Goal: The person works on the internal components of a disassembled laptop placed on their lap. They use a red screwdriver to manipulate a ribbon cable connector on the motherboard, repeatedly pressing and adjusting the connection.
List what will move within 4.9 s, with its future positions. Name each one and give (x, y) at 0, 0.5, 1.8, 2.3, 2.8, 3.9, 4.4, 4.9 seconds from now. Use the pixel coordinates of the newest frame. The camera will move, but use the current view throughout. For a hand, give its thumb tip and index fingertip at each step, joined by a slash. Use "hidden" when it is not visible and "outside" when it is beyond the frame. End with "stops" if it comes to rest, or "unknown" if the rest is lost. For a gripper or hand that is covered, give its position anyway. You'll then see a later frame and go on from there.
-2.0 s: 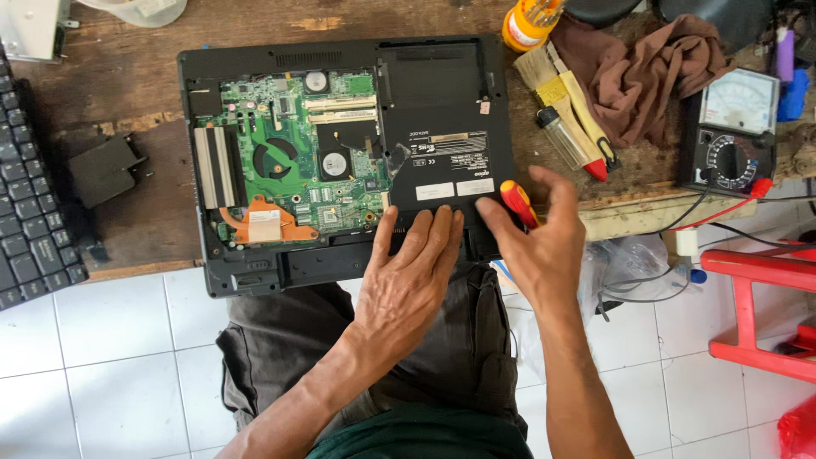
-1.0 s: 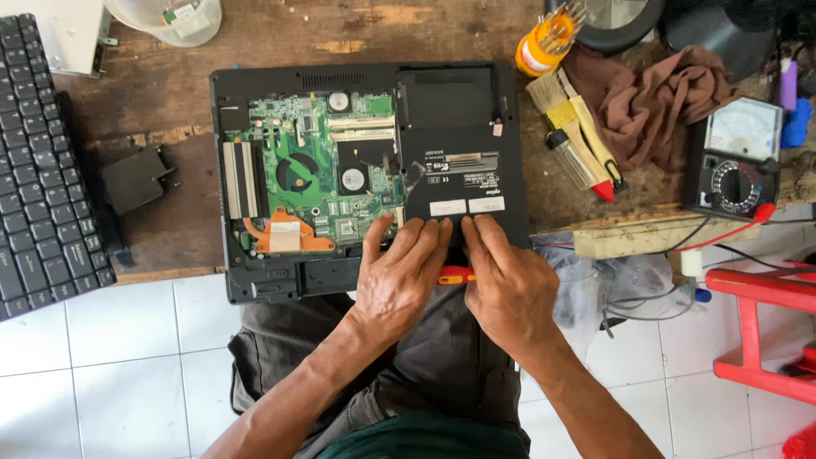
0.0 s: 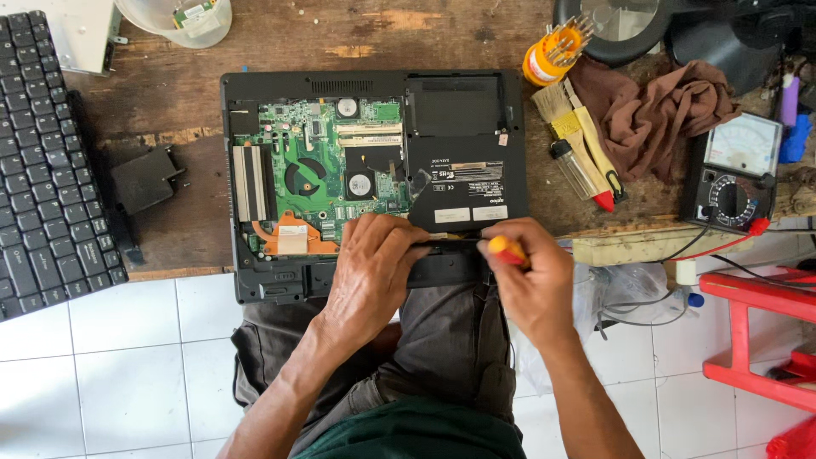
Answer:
red and yellow screwdriver: (509, 251) (482, 268) (490, 251) (479, 254) (488, 251) (488, 248) (498, 244) (492, 249)
left hand: (426, 246)/(429, 238) (423, 245)/(428, 237) (432, 255)/(449, 239) (424, 245)/(417, 237) (443, 239)/(442, 234) (432, 251)/(435, 232) (426, 243)/(422, 236) (427, 244)/(425, 232)
right hand: (482, 241)/(486, 233) (473, 257)/(471, 240) (474, 241)/(478, 238) (467, 245)/(462, 235) (475, 246)/(473, 243) (476, 243)/(476, 240) (482, 241)/(482, 234) (474, 246)/(474, 236)

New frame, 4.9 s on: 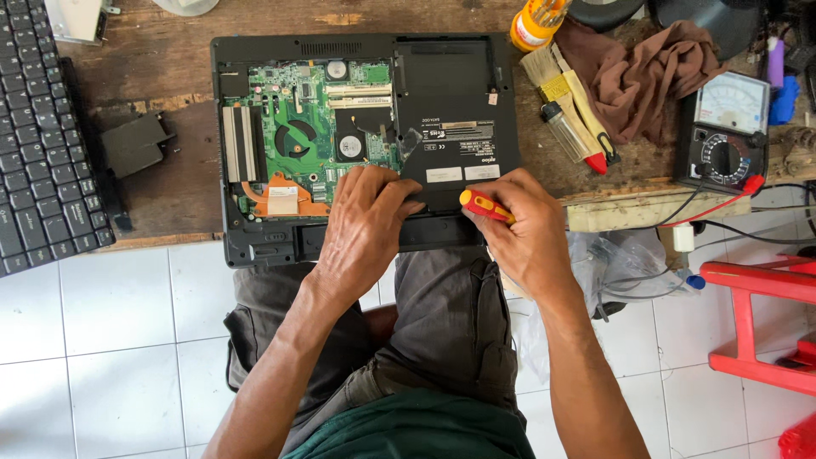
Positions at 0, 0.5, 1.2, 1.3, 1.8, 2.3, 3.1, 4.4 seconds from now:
red and yellow screwdriver: (486, 207) (478, 206) (520, 183) (518, 183) (516, 182) (528, 202) (515, 181) (510, 205)
black plastic cover strip: (441, 201) (438, 200) (461, 198) (461, 198) (461, 198) (454, 200) (455, 198) (447, 203)
left hand: (420, 202)/(417, 190) (423, 202)/(417, 197) (439, 215)/(447, 196) (430, 210)/(445, 197) (423, 203)/(451, 196) (424, 207)/(437, 195) (435, 203)/(442, 199) (417, 207)/(411, 200)
right hand: (468, 204)/(468, 194) (456, 205)/(467, 190) (479, 189)/(524, 156) (481, 189)/(522, 158) (469, 199)/(521, 159) (506, 197)/(500, 190) (469, 194)/(515, 189) (486, 203)/(500, 194)

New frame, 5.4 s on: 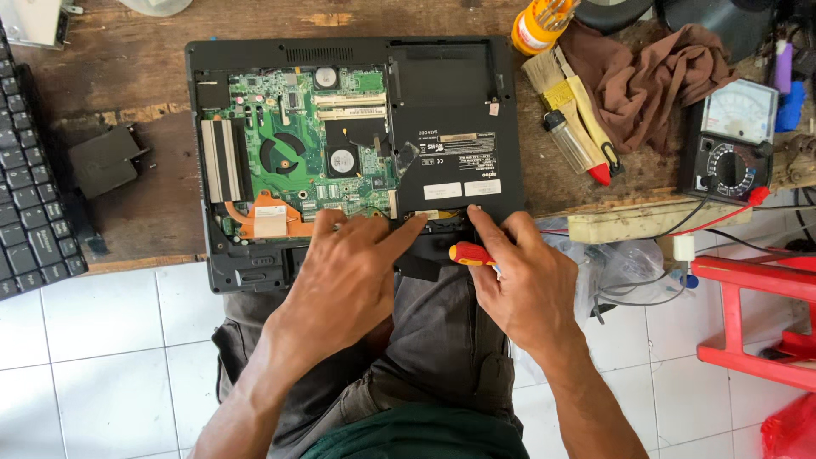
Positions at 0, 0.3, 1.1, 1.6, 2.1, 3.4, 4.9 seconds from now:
red and yellow screwdriver: (473, 255) (482, 245) (485, 221) (448, 226) (449, 220) (541, 190) (535, 222)
black plastic cover strip: (420, 266) (424, 268) hidden hidden hidden (354, 175) (354, 172)
left hand: (378, 260)/(422, 230) (383, 264)/(425, 228) (429, 257)/(453, 223) (426, 274)/(442, 251) (416, 278)/(435, 232) (428, 224)/(446, 225) (443, 211)/(443, 201)
right hand: (466, 254)/(472, 216) (473, 243)/(470, 213) (480, 221)/(474, 210) (480, 218)/(477, 224) (460, 221)/(477, 213) (500, 198)/(502, 190) (493, 223)/(496, 211)

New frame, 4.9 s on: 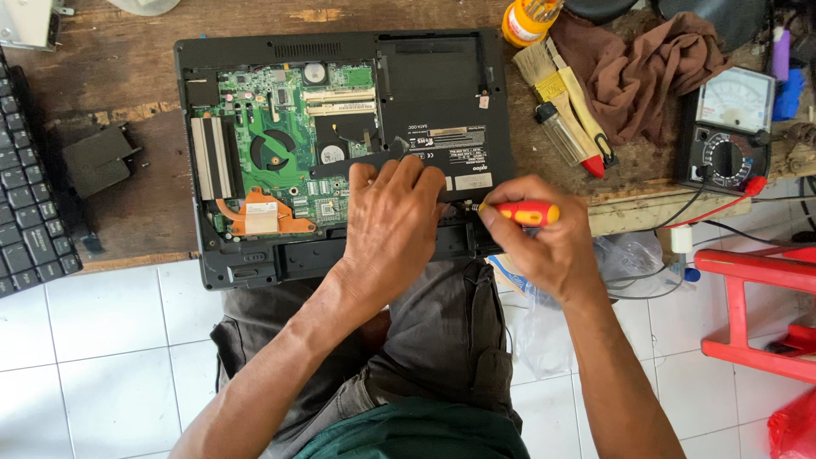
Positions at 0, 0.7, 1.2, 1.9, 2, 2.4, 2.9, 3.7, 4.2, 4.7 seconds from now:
red and yellow screwdriver: (525, 214) (496, 250) (462, 258) (454, 254) (451, 259) (442, 262) (437, 263) (433, 267) (441, 260) (454, 260)
left hand: (435, 204)/(434, 195) (419, 246)/(432, 209) (410, 252)/(433, 211) (392, 252)/(423, 217) (398, 252)/(425, 216) (389, 251)/(417, 225) (391, 257)/(417, 236) (390, 241)/(406, 215) (402, 227)/(407, 215) (401, 227)/(412, 213)
right hand: (484, 215)/(487, 204) (468, 231)/(468, 224) (455, 251)/(447, 212) (445, 253)/(447, 212) (442, 253)/(440, 211) (449, 259)/(431, 214) (444, 263)/(431, 212) (440, 268)/(432, 216) (451, 262)/(444, 209) (468, 256)/(455, 206)

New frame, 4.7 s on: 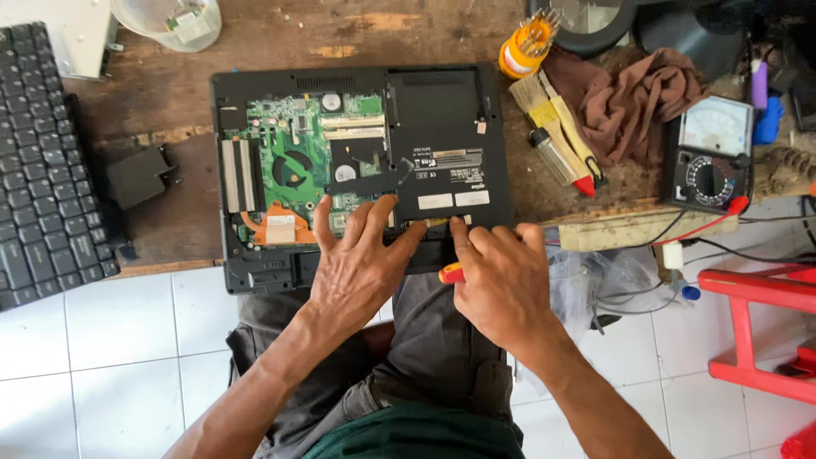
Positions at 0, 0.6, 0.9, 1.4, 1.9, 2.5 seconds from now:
red and yellow screwdriver: (453, 273) (463, 268) (530, 236) (531, 198) stops
black plastic cover strip: (365, 186) (365, 186) (365, 186) (372, 186) (377, 186) (451, 225)
left hand: (405, 241)/(414, 229) (401, 243)/(412, 235) (233, 164)/(229, 139) (344, 208)/(346, 178) (359, 193)/(368, 189) (438, 234)/(446, 221)
right hand: (466, 269)/(454, 222) (457, 259)/(450, 226) (504, 223)/(502, 197) (514, 181)/(518, 176) stops

